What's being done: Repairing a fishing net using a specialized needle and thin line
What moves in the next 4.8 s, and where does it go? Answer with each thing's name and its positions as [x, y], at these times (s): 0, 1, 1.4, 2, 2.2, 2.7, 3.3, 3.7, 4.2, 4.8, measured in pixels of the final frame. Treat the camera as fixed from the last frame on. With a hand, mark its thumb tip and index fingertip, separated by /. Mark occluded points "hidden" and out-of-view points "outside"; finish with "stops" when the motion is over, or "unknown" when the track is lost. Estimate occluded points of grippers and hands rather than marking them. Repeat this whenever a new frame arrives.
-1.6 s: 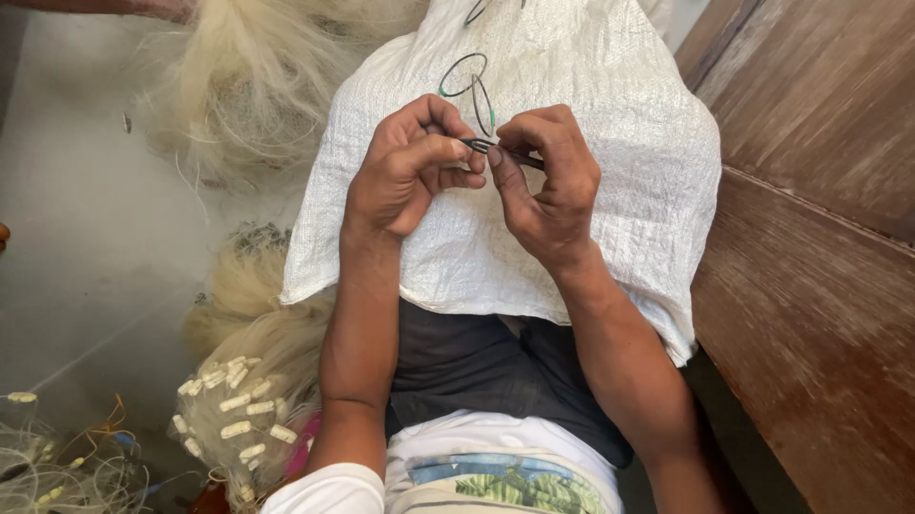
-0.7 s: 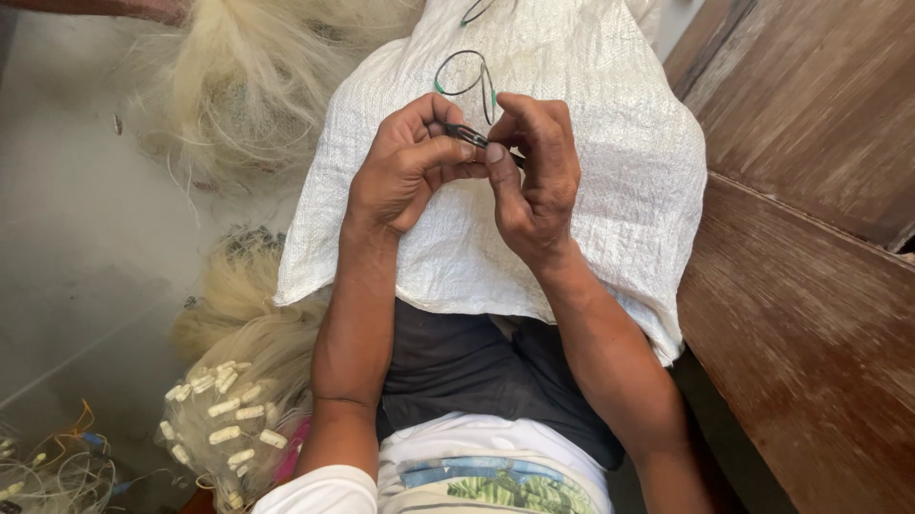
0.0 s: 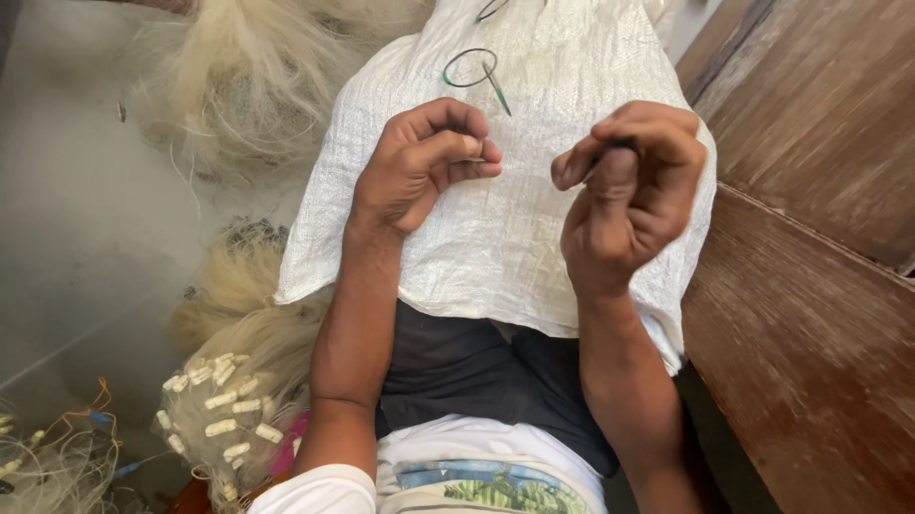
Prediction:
black netting needle: [608, 151] [542, 174] [548, 171] [544, 183] [538, 188] [518, 169] [516, 184] [520, 176] [525, 191] [535, 207]
thin fishing line with black rings: [482, 76] [477, 78] [478, 84] [484, 94] [481, 101] [462, 93] [464, 95] [466, 95] [469, 104] [476, 115]
left hand: [478, 145]/[483, 133] [480, 134]/[485, 133] [480, 147]/[478, 145] [482, 175]/[476, 176] [479, 179]/[473, 179] [464, 167]/[462, 167] [466, 174]/[458, 171] [468, 175]/[459, 173] [469, 180]/[464, 183] [470, 190]/[467, 193]
right hand: [625, 149]/[615, 139] [499, 149]/[503, 147] [508, 138]/[507, 145] [502, 158]/[500, 165] [496, 167]/[497, 175] [475, 143]/[474, 146] [486, 151]/[486, 151] [497, 150]/[496, 154] [502, 168]/[501, 172] [516, 180]/[514, 188]

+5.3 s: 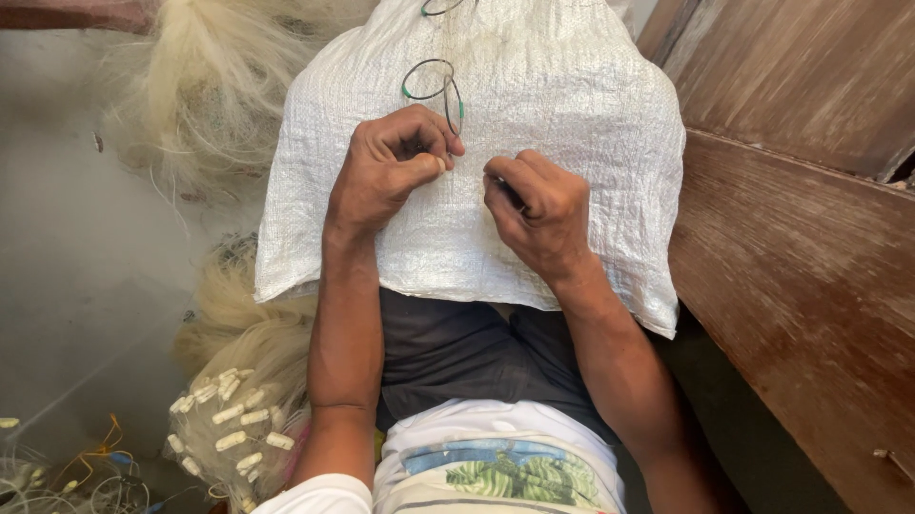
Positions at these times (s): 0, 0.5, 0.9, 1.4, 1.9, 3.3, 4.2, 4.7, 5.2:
black netting needle: [509, 193] [492, 280] [465, 240] [470, 226] [456, 208] [421, 127] [408, 142] [396, 208] [385, 271]
thin fishing line with black rings: [442, 90] [448, 151] [386, 123] [371, 112] [398, 101] [360, 104] [372, 107] [372, 105] [370, 95]
left hand: [444, 166]/[441, 169] [443, 225]/[442, 229] [386, 177]/[385, 182] [372, 158]/[373, 154] [398, 142]/[413, 143] [381, 142]/[382, 142] [391, 153]/[392, 152] [384, 159]/[390, 146] [379, 146]/[381, 138]
right hand: [489, 170]/[488, 178] [469, 250]/[467, 261] [432, 223]/[432, 228] [447, 223]/[442, 201] [439, 221]/[432, 200] [447, 117]/[415, 129] [422, 121]/[404, 142] [371, 146]/[383, 165] [386, 250]/[385, 245]

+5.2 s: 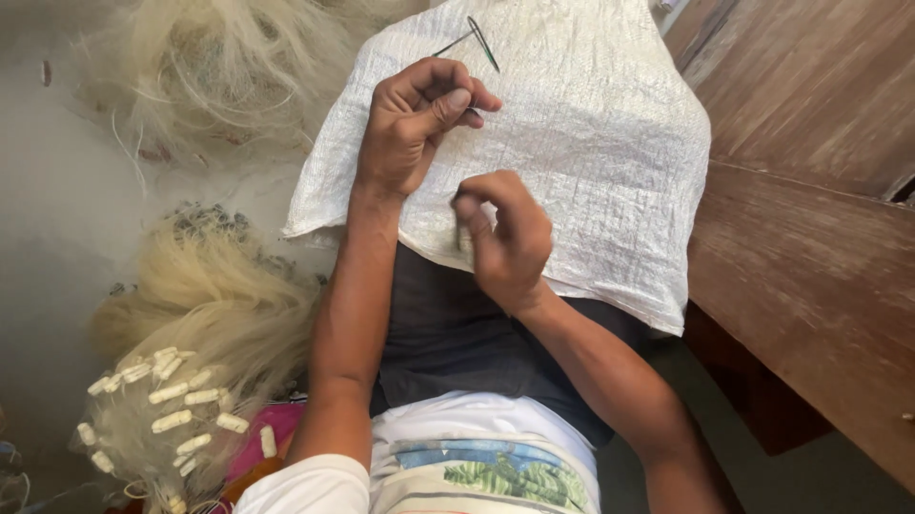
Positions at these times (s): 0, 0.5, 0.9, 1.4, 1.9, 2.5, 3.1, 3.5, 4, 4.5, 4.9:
black netting needle: [459, 221] [502, 135] [505, 143] [506, 132] [500, 125] [498, 156] [484, 166] [491, 169] [578, 160] [542, 133] [547, 137]
thin fishing line with black rings: [473, 43] [477, 42] [475, 42] [476, 45] [475, 43] [477, 40] [481, 50] [480, 48] [480, 45] [489, 44] [492, 56]
left hand: [468, 97]/[470, 90] [471, 97]/[473, 91] [471, 101]/[473, 91] [471, 101]/[475, 95] [473, 98]/[475, 91] [474, 92]/[480, 95] [485, 90]/[485, 102] [485, 89]/[482, 100] [481, 97]/[484, 109] [494, 101]/[488, 107] [493, 122]/[487, 128]
right hand: [465, 199]/[462, 196] [514, 115]/[504, 120] [516, 131]/[521, 114] [517, 126]/[514, 106] [505, 128]/[506, 89] [488, 159]/[471, 149] [483, 163]/[461, 160] [487, 172]/[471, 162] [566, 145]/[558, 130] [521, 130]/[518, 133] [528, 140]/[523, 150]

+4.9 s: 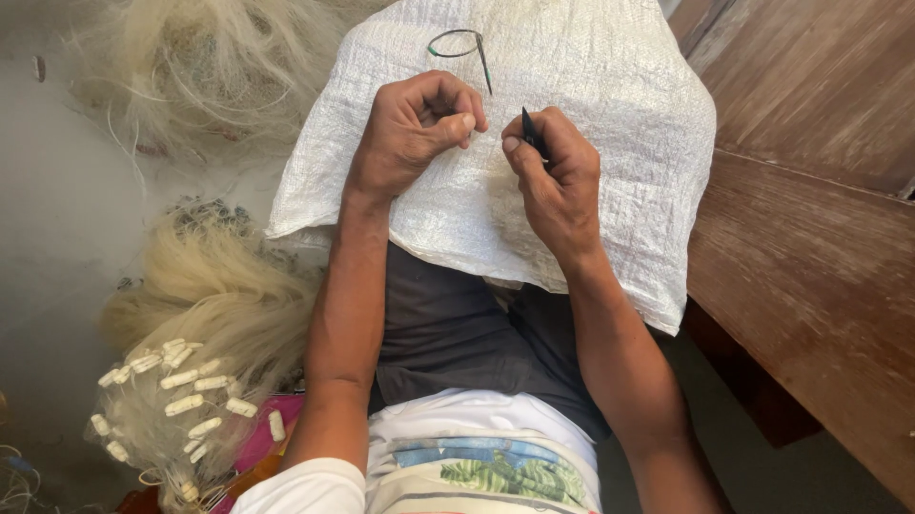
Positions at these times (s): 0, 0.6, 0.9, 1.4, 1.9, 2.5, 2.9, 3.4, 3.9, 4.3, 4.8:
black netting needle: [533, 137] [536, 152] [535, 151] [527, 131] [529, 123] [519, 135] [497, 142] [492, 149] [494, 153] [495, 154] [502, 151]
thin fishing line with black rings: [472, 53] [466, 68] [466, 69] [459, 41] [471, 27] [466, 38] [454, 39] [451, 50] [451, 52] [453, 52] [468, 54]
left hand: [476, 122]/[469, 129] [472, 132]/[464, 137] [470, 133]/[465, 138] [455, 84]/[458, 89] [472, 63]/[468, 79] [461, 62]/[459, 89] [448, 58]/[448, 83] [449, 66]/[449, 90] [449, 71]/[449, 94] [451, 70]/[451, 92] [470, 92]/[480, 92]
right hand: [514, 141]/[508, 151] [515, 164]/[512, 173] [513, 165]/[510, 174] [501, 140]/[503, 150] [504, 131]/[503, 140] [495, 143]/[496, 153] [471, 144]/[470, 155] [469, 152]/[468, 167] [475, 157]/[471, 172] [476, 157]/[472, 172] [476, 154]/[478, 166]

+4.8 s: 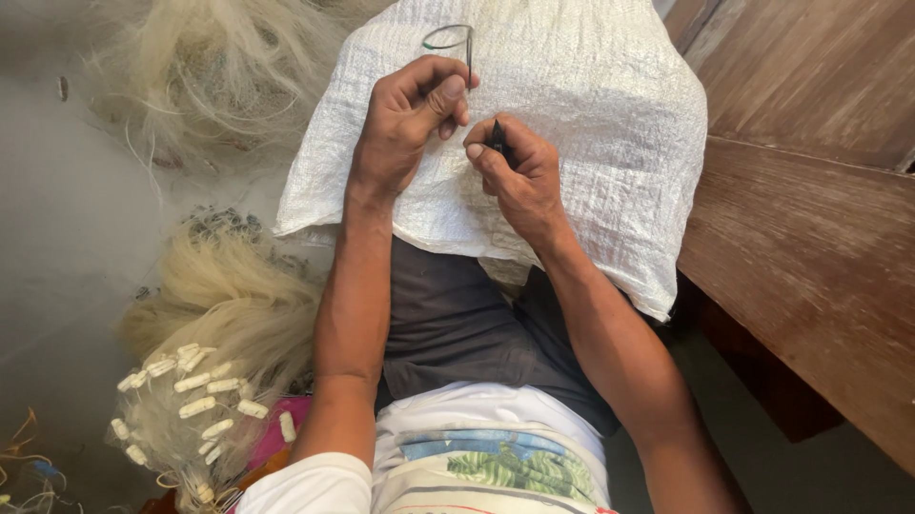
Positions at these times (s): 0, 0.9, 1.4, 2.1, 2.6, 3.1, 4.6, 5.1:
black netting needle: [496, 140] [505, 156] [468, 158] [504, 95] [492, 92] [480, 97] [478, 87] [473, 92]
left hand: [462, 82]/[472, 82] [448, 107]/[445, 109] [456, 115]/[445, 120] [438, 89]/[440, 104] [445, 89]/[445, 111] [455, 103]/[457, 113] [449, 86]/[450, 101] [445, 93]/[444, 103]
right hand: [471, 144]/[474, 156] [477, 154]/[470, 158] [447, 161]/[432, 144] [507, 91]/[484, 72] [504, 88]/[492, 82] [495, 93]/[487, 83] [484, 81]/[480, 81] [478, 85]/[477, 89]

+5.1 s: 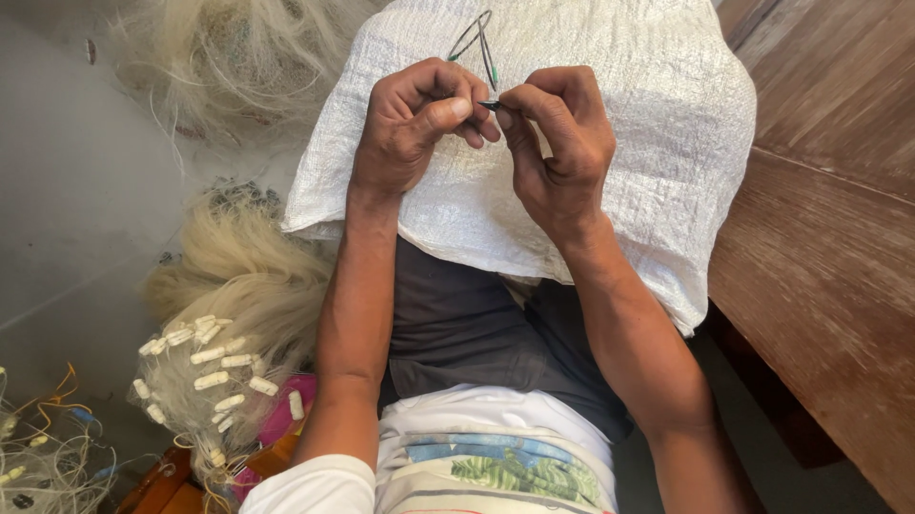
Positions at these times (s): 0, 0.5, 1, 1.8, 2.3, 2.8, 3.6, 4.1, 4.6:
black netting needle: [500, 106] [494, 105] [506, 103] [492, 100] [518, 100] [552, 99] [556, 124] [557, 134] [552, 146]
thin fishing line with black rings: [479, 46] [481, 41] [480, 47] [490, 32] [504, 34] [503, 28] [497, 30] [507, 34] [507, 46]
left hand: [470, 102]/[469, 112] [472, 109]/[470, 110] [468, 105]/[471, 112] [486, 93]/[484, 103] [493, 92]/[488, 98] [498, 76]/[495, 75] [486, 85]/[488, 93] [491, 93]/[489, 100] [494, 107]/[489, 113]
right hand: [506, 98]/[505, 102] [499, 104]/[491, 72] [515, 90]/[509, 55] [499, 97]/[494, 53] [462, 148]/[455, 136] [575, 104]/[567, 107] [595, 99]/[582, 80] [519, 115]/[524, 114] [528, 128]/[520, 123]

